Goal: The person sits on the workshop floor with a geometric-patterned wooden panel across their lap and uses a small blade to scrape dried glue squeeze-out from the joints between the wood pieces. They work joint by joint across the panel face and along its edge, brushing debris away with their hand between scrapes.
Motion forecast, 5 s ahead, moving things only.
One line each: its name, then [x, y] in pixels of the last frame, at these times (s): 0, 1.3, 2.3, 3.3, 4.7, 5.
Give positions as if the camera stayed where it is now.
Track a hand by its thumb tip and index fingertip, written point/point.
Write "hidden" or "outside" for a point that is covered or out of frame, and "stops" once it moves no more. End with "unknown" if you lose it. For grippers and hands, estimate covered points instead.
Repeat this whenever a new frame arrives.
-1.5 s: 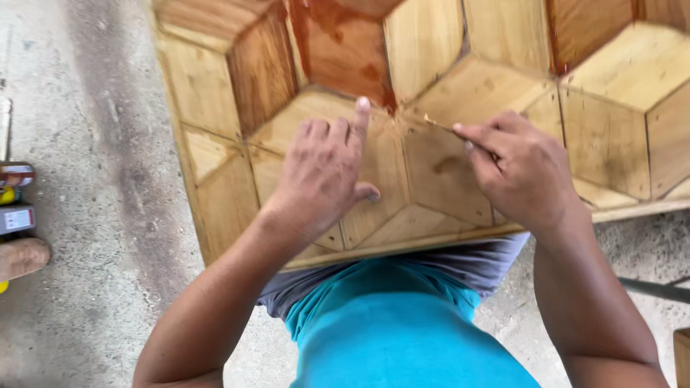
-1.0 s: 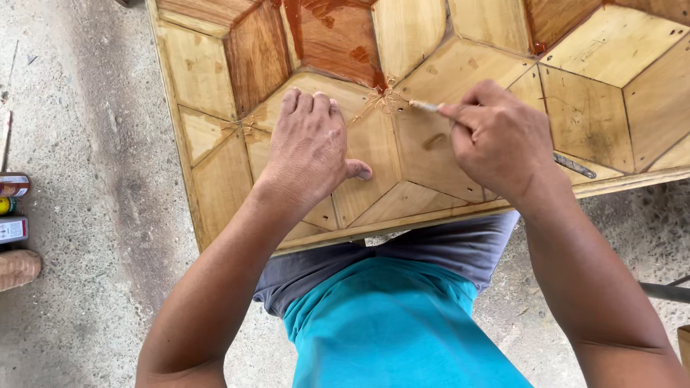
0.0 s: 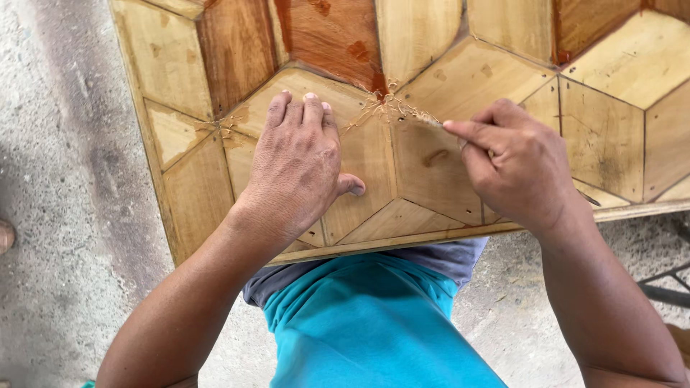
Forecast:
thin metal scraper blade: [433, 122] [393, 35] [402, 65] [453, 93] [424, 126] [413, 151]
left hand: [364, 191]/[319, 103] [357, 132]/[314, 50] [339, 144]/[303, 68] [359, 147]/[324, 98] [355, 161]/[320, 84] [335, 117]/[317, 76]
right hand: [463, 136]/[444, 125] [429, 8]/[406, 24] [428, 38]/[414, 55] [488, 111]/[471, 97] [439, 149]/[434, 137] [432, 173]/[423, 158]

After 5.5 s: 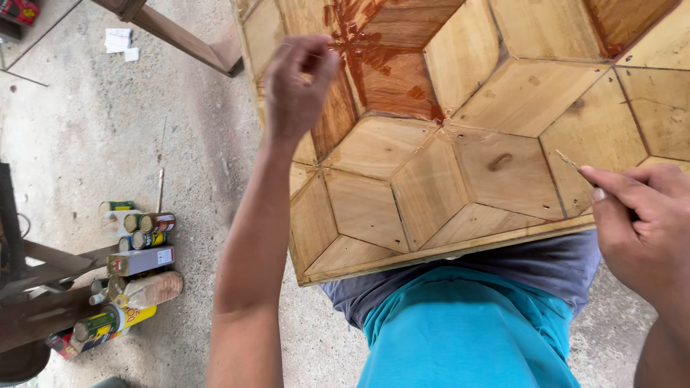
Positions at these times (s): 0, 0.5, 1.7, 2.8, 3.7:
thin metal scraper blade: [571, 164] [586, 157] [537, 141] [529, 147] [490, 143]
left hand: [338, 40]/[338, 32] [394, 92]/[406, 60] [427, 54]/[429, 64] [405, 59]/[419, 66] [405, 59]/[416, 66]
right hand: [598, 189]/[589, 172] [611, 183]/[603, 159] [557, 154]/[545, 152] [523, 172]/[524, 158] [492, 170]/[493, 155]

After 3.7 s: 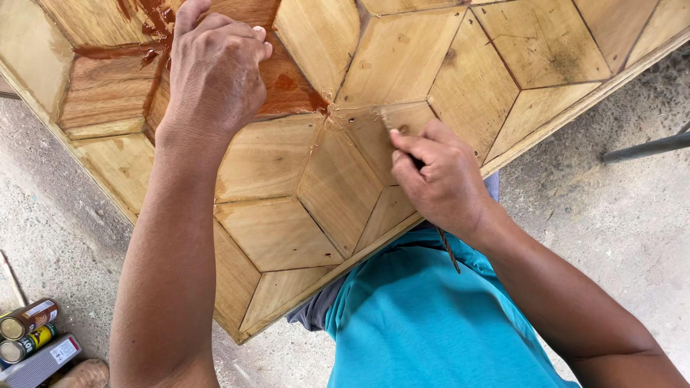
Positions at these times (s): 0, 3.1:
thin metal scraper blade: [388, 125] outside
left hand: [252, 45]/[270, 50] [333, 10]/outside
right hand: [400, 155]/[395, 137] outside

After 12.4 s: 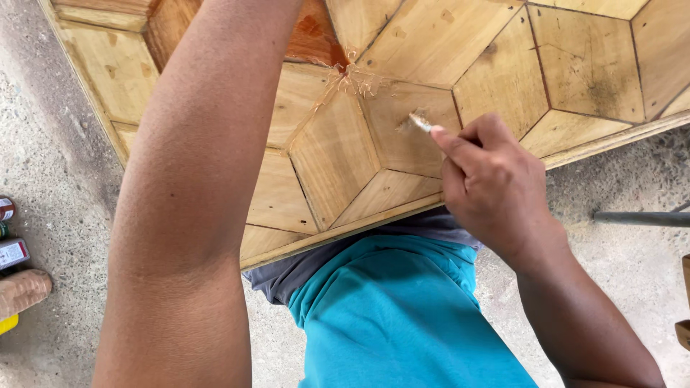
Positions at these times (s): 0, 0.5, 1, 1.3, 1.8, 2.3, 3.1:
thin metal scraper blade: [424, 125] [419, 140] outside [660, 172] outside outside outside
right hand: [439, 158]/[426, 140] [441, 170]/[430, 151] outside [661, 192]/[667, 175] outside outside outside

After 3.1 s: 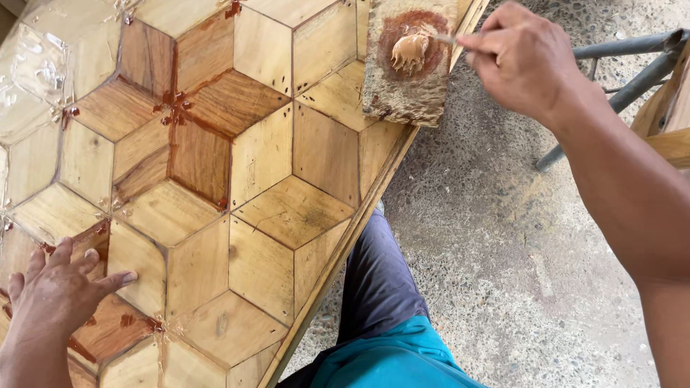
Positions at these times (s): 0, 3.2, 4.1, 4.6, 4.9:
thin metal scraper blade: [445, 39] [242, 231] [242, 231] [234, 280] [236, 287]
right hand: [476, 54]/[467, 53] [253, 204]/[249, 222] [265, 238]/[260, 236] [256, 281]/[246, 281] [251, 279]/[248, 280]

